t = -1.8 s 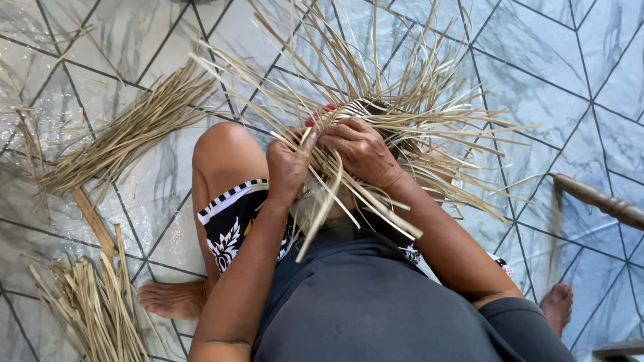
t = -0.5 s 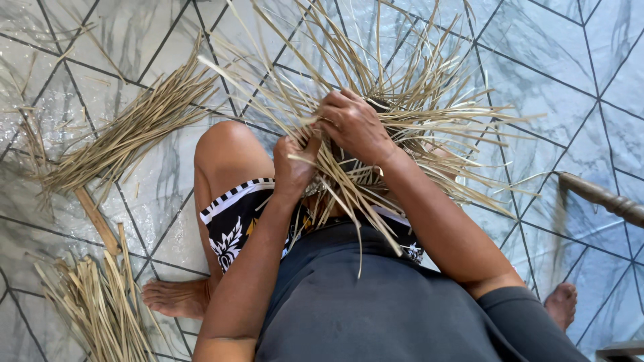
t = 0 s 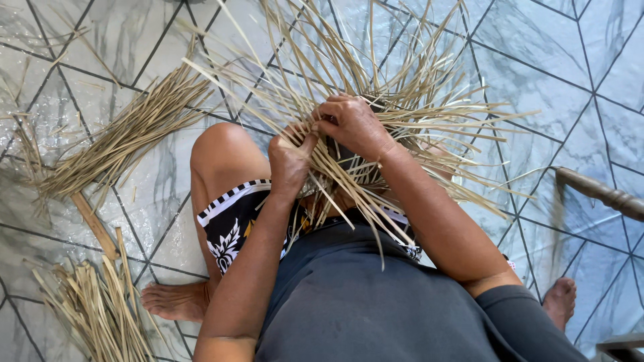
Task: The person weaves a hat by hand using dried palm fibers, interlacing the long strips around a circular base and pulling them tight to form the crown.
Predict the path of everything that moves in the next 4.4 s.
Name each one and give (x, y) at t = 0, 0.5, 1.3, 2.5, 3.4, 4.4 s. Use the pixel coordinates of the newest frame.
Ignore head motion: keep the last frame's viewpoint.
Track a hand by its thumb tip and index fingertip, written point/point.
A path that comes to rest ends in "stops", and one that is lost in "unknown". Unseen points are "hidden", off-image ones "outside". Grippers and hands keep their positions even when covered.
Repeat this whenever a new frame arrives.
partly woven palm fiber hat: (360, 134) (361, 132) (360, 133) (366, 133) (371, 139) (365, 147)
left hand: (319, 130)/(320, 127) (315, 134)/(307, 136) (318, 131)/(313, 138) (326, 133)/(317, 134) (313, 132)/(308, 139) (320, 131)/(316, 137)
right hand: (315, 123)/(320, 123) (328, 153)/(329, 153) (301, 104)/(302, 111) (335, 164)/(340, 156) (420, 257)/(422, 263) (392, 286)/(396, 278)

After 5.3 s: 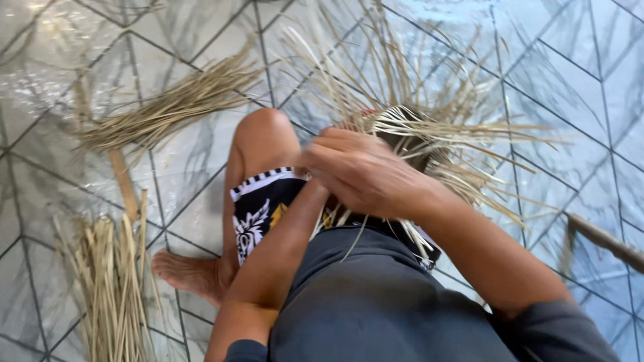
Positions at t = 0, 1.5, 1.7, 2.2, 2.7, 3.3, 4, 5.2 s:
partly woven palm fiber hat: (394, 143) (394, 136) (396, 139) (392, 135) (387, 129) (386, 133) (391, 134) (381, 134)
left hand: (358, 130)/(353, 123) (331, 122)/(343, 128) (346, 133)/(347, 132) (362, 128)/(358, 129) (358, 124)/(355, 122) (351, 119)/(346, 121) (354, 121)/(345, 132) (209, 97)/(206, 91)
right hand: (315, 164)/(303, 164) (376, 171)/(353, 163) (373, 174)/(353, 166) (350, 129)/(352, 113) (354, 106)/(357, 103) (349, 183)/(342, 166) (365, 191)/(359, 178) (361, 184)/(353, 176)

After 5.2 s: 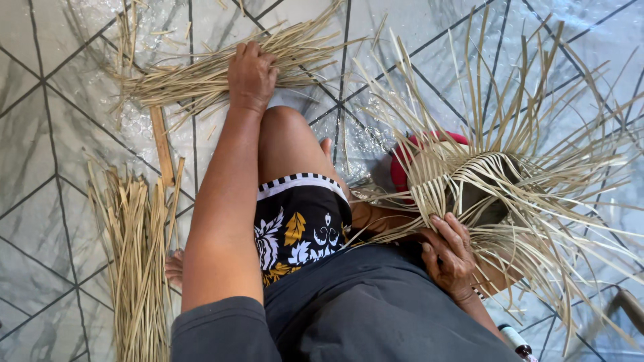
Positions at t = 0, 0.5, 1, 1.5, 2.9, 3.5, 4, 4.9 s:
partly woven palm fiber hat: (471, 189) (474, 191) (513, 238) (513, 238) (488, 206) stops
single dried palm strip: hidden (278, 31) (522, 239) (495, 192) (422, 188) (375, 205) (387, 202) (421, 186)
left hand: (277, 71)/(276, 64) (276, 45)/(279, 37) (505, 245)/(515, 256) (412, 204)/(417, 210) (422, 193)/(414, 199) (367, 204)/(367, 204) (370, 208)/(365, 213) (417, 187)/(415, 192)
right hand: (431, 244)/(423, 230) (436, 252)/(428, 240) (550, 228)/(523, 227) (607, 178)/(588, 186) (442, 181)/(445, 176) (434, 183)/(438, 181) stops

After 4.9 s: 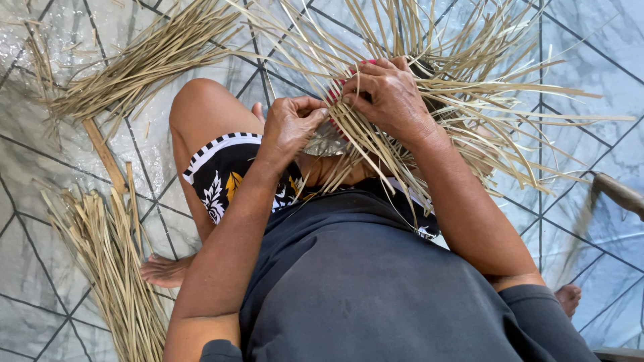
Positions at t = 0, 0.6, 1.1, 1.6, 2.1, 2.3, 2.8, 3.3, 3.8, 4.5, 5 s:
partly woven palm fiber hat: (392, 105) (391, 102) (389, 95) (386, 93) (389, 95) (385, 96) (386, 97) (389, 99) (393, 100) stops
left hand: (329, 108)/(332, 116) (330, 106)/(334, 117) (329, 105)/(332, 104) (329, 105)/(334, 102) (325, 111)/(330, 108) (324, 110)/(330, 107) (321, 109)/(332, 104) (326, 112)/(334, 108) (334, 110)/(334, 118) (326, 115)/(328, 118) (332, 109)/(336, 104)
right hand: (341, 98)/(345, 95) (394, 59)/(406, 54) (362, 107)/(376, 108) (352, 108)/(370, 107) (344, 111)/(334, 105) (330, 114)/(323, 110) (329, 113)/(322, 101) (327, 104)/(323, 101) (325, 101)/(323, 101) (328, 102)/(328, 98) (326, 103)/(331, 99)

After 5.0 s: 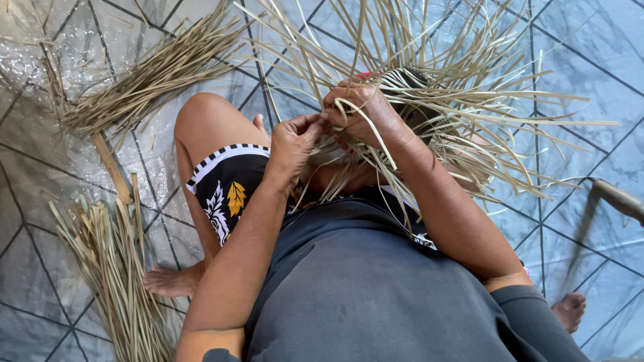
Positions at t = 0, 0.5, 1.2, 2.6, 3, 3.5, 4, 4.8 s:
left hand: (328, 118)/(332, 114) (321, 107)/(322, 118) (326, 122)/(332, 127) (329, 116)/(329, 126) (327, 121)/(329, 119) (329, 118)/(329, 121) (331, 115)/(333, 108) (331, 113)/(330, 119)
right hand: (323, 113)/(327, 109) (321, 114)/(324, 111) (321, 111)/(324, 108) (318, 104)/(319, 103) (339, 134)/(335, 135) (341, 118)/(335, 118) (330, 111)/(334, 105) (323, 87)/(324, 87)

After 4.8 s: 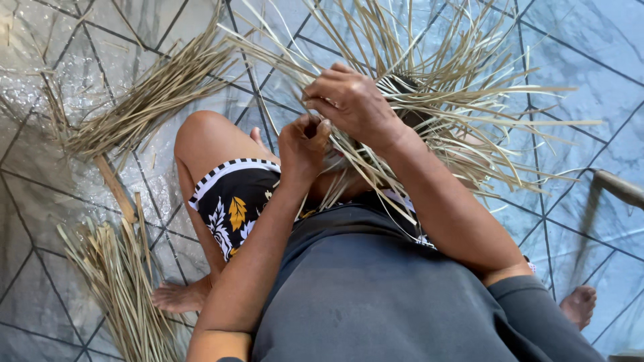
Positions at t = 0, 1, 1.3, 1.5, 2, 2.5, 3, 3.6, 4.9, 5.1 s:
left hand: (323, 123)/(323, 129) (324, 128)/(327, 134) (328, 122)/(325, 137) (331, 121)/(329, 117) (340, 116)/(335, 119) (328, 113)/(322, 133) (322, 121)/(319, 129) (328, 116)/(321, 128) (238, 70)/(250, 74) (290, 113)/(289, 102)
right hand: (312, 100)/(313, 100) (313, 103)/(317, 101) (333, 95)/(342, 90) (344, 109)/(349, 107) (345, 150)/(356, 145) (355, 181)/(353, 169) (365, 196)/(365, 192) (410, 231)/(412, 247) (351, 181)/(337, 183) (399, 187)/(371, 188)

